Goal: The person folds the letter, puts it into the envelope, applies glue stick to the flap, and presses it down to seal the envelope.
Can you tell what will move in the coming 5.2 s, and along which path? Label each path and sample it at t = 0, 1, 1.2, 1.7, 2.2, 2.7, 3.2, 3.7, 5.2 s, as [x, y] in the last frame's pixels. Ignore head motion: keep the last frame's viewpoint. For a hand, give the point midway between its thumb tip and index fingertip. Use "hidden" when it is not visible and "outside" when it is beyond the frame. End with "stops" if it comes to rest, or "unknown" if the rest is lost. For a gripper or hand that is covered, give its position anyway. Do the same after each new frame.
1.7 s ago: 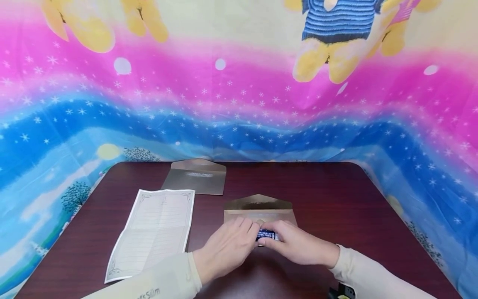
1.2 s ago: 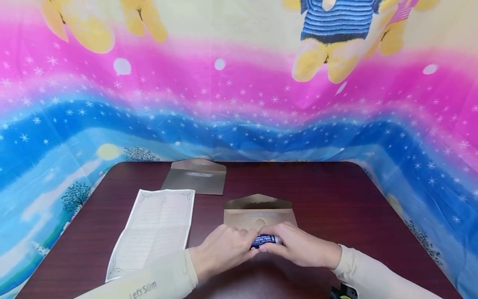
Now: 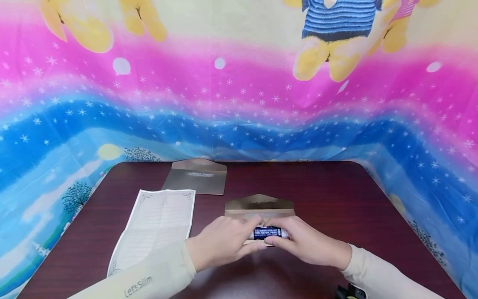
blue and white glue stick: [267, 233] [274, 225] [275, 225] [275, 227] [276, 227] [279, 218] [276, 206] [268, 210] [259, 206]
left hand: [264, 234] [220, 199] [216, 203] [212, 209] [213, 211] [219, 199] [252, 205] [266, 206] [257, 203]
right hand: [265, 240] [273, 231] [274, 231] [275, 233] [275, 234] [277, 222] [275, 210] [265, 214] [273, 217]

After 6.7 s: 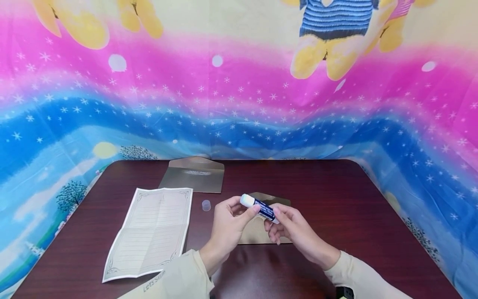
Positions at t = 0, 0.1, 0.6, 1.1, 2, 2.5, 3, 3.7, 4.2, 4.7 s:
blue and white glue stick: [261, 208] [261, 208] [273, 204] [277, 202] [269, 199] [257, 204] [248, 207] [253, 207] [268, 206] [278, 205]
left hand: [259, 204] [260, 205] [254, 206] [240, 225] [238, 231] stops
right hand: [270, 214] [269, 213] [280, 204] [284, 201] [271, 197] [256, 203] [246, 209] [253, 209] [268, 209] [279, 208]

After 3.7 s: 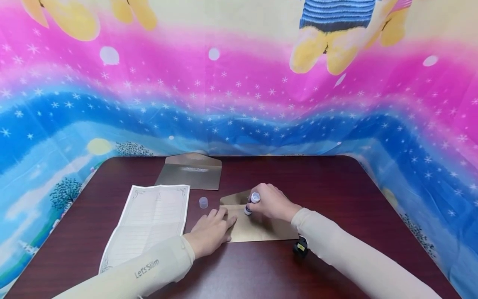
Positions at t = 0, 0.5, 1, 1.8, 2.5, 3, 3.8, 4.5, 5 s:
blue and white glue stick: [251, 204] [266, 204] [277, 202] [249, 204] [249, 204] [264, 205] [279, 201] [274, 194] [270, 194]
right hand: [251, 207] [266, 206] [277, 206] [248, 206] [251, 209] [267, 209] [281, 205] [277, 196] [274, 198]

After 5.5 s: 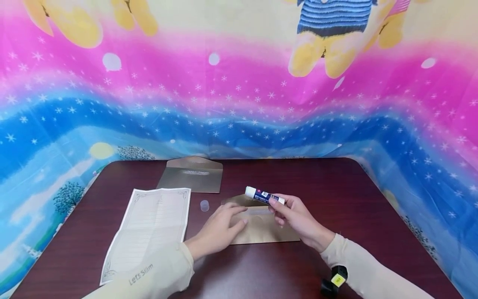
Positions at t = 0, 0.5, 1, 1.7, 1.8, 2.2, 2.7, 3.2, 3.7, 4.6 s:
blue and white glue stick: [265, 197] [259, 202] [253, 215] [252, 222] [254, 225] [253, 223] [254, 225] [256, 225] [254, 224] [263, 214]
left hand: [249, 215] [256, 202] [257, 202] [258, 210] [259, 212] [259, 213] [259, 214] [259, 213] [258, 214] [237, 192]
right hand: [270, 204] [264, 210] [255, 230] [256, 243] [256, 246] [255, 246] [257, 247] [258, 246] [258, 243] [267, 221]

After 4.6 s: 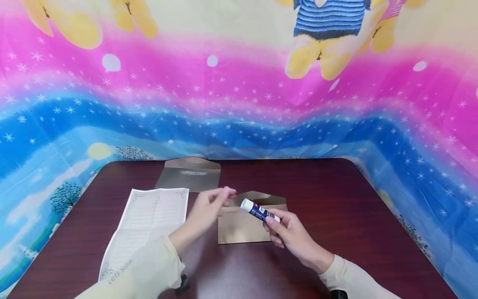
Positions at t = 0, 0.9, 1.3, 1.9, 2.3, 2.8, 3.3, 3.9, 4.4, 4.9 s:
blue and white glue stick: [261, 213] [260, 215] [259, 216] [261, 214] [259, 214] [258, 217] [256, 218] [253, 227] stops
translucent glue stick cap: hidden [205, 204] [206, 204] [225, 203] [231, 209] [233, 213] [233, 215] [235, 226] stops
left hand: [235, 191] [210, 204] [208, 208] [230, 204] [234, 209] [235, 213] [238, 216] [239, 229] stops
right hand: [264, 219] [265, 223] [265, 223] [265, 219] [263, 218] [262, 223] [261, 222] [260, 230] [256, 228] [256, 230]

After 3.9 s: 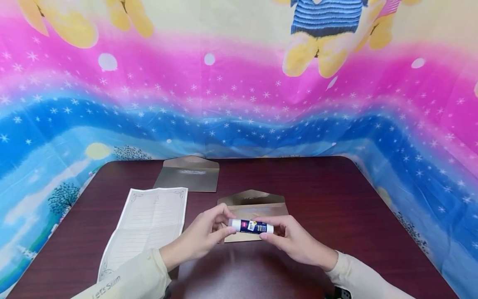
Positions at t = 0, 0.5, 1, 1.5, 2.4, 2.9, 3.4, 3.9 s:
blue and white glue stick: [252, 226] [250, 224] [251, 225] [257, 219] [268, 241] [286, 226] [299, 208] [314, 201]
translucent glue stick cap: [233, 225] [231, 223] [232, 224] [240, 213] [254, 226] [273, 212] [289, 194] [306, 189]
left hand: [238, 228] [236, 227] [238, 228] [245, 216] [257, 226] [253, 228] [254, 232] [253, 236]
right hand: [259, 229] [254, 227] [254, 229] [256, 223] [261, 239] [282, 224] [296, 206] [312, 199]

